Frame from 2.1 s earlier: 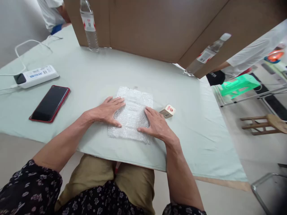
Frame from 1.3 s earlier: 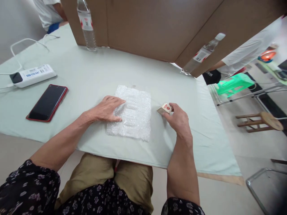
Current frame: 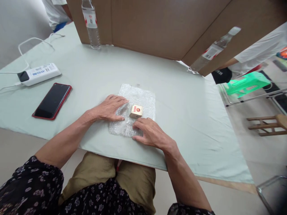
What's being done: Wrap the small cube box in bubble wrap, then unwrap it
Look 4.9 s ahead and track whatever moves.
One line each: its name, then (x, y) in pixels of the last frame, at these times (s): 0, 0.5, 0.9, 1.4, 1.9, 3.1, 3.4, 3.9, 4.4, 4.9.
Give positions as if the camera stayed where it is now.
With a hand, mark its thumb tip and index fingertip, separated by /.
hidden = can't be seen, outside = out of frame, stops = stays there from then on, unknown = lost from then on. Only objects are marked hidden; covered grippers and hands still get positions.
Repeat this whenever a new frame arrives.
small cream cube box with red logo: (136, 112) (136, 112) (136, 112) (138, 111) (136, 113) (135, 117) (133, 117) hidden hidden hidden
clear bubble wrap sheet: (134, 111) (134, 111) (136, 107) (138, 101) (137, 104) (136, 106) (137, 106) (134, 108) (134, 107) (137, 106)
left hand: (125, 119)/(130, 103) (128, 114)/(129, 108) (133, 128)/(133, 116) (132, 112)/(131, 114) (133, 112)/(132, 113) (132, 114)/(130, 114) (128, 115)/(131, 110) (117, 110)/(113, 106) (125, 114)/(121, 111) (126, 114)/(123, 112)
right hand: (134, 137)/(135, 131) (139, 138)/(140, 135) (143, 128)/(140, 129) (143, 117)/(143, 117) (141, 113)/(142, 116) (140, 117)/(138, 116) (134, 118)/(133, 116) (132, 119)/(130, 113) stops

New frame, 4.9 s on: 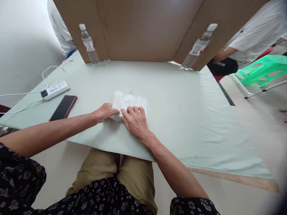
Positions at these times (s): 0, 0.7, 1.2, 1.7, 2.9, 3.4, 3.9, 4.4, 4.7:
clear bubble wrap sheet: (129, 106) (132, 108) (135, 110) (131, 108) (130, 106) (129, 106) (128, 109) (128, 117) (126, 117)
left hand: (119, 113)/(117, 112) (124, 113)/(126, 113) (126, 114)/(130, 111) (128, 115)/(131, 113) (126, 114)/(133, 106) (126, 114)/(132, 111) (126, 113)/(125, 107) (126, 114)/(127, 110) (126, 115)/(127, 110)
right hand: (123, 116)/(123, 112) (136, 112)/(134, 110) (140, 115)/(149, 106) (130, 107)/(139, 99) (128, 104)/(134, 104) (128, 101)/(132, 103) (126, 103)/(126, 106) (130, 117)/(123, 111) (129, 117)/(122, 111)

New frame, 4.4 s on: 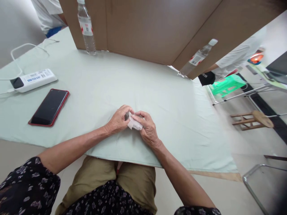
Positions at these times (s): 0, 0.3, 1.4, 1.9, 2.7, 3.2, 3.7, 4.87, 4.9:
small cream cube box with red logo: hidden hidden hidden (133, 122) (133, 123) (133, 123) (133, 127) stops
left hand: (132, 118)/(133, 114) (132, 119)/(133, 114) (128, 121)/(132, 118) (132, 123)/(134, 118) (132, 124)/(135, 118) (136, 123)/(137, 115) (134, 124)/(137, 119) stops
right hand: (136, 122)/(130, 116) (134, 121)/(129, 116) (136, 124)/(131, 117) (140, 116)/(136, 113) (138, 118)/(135, 114) (136, 124)/(139, 110) (138, 121)/(140, 109) (141, 119)/(141, 115) (141, 119)/(140, 116)

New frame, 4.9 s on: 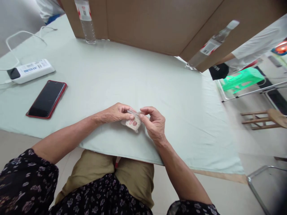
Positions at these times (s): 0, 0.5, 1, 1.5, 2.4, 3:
small cream cube box with red logo: (133, 123) (130, 120) (130, 115) (131, 114) (130, 112) (129, 114)
clear bubble wrap sheet: (133, 121) (129, 119) (130, 115) (131, 114) (130, 112) (129, 114)
left hand: (135, 117)/(137, 115) (136, 112)/(134, 115) (134, 113)/(135, 107) (133, 113)/(135, 102) (127, 102)/(129, 97) (128, 108)/(131, 106)
right hand: (140, 114)/(140, 111) (135, 119)/(130, 117) (135, 121)/(135, 111) (130, 121)/(135, 105) (130, 121)/(139, 102) (128, 120)/(129, 107)

